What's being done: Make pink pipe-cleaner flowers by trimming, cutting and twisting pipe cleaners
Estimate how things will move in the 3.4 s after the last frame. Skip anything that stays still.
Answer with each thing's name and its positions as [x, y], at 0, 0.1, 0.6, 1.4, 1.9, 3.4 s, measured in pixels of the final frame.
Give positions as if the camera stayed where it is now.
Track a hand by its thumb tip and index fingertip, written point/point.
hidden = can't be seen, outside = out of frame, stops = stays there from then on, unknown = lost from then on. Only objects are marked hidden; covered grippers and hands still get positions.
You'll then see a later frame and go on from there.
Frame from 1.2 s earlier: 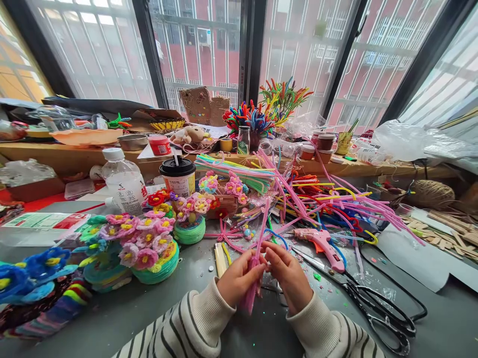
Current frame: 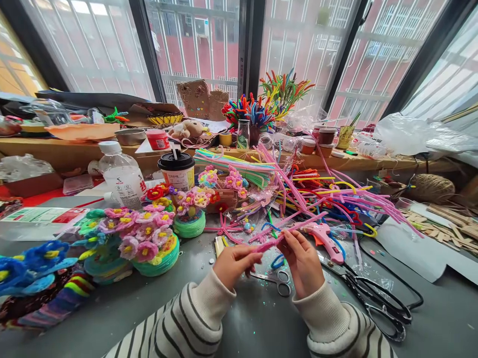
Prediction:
bunch of pink pipe cleaners: [275, 241] [272, 238] [274, 238] [273, 233] [273, 233] [270, 222]
left hand: [264, 255]/[266, 262] [261, 250]/[264, 256] [261, 251]/[261, 253] [248, 240]/[245, 236] [249, 241]/[246, 236] [240, 235]/[234, 236]
right hand: [287, 234]/[287, 234] [288, 234]/[288, 234] [297, 228]/[298, 230] [302, 226]/[304, 221] [303, 227]/[304, 223] [387, 243]/[388, 238]

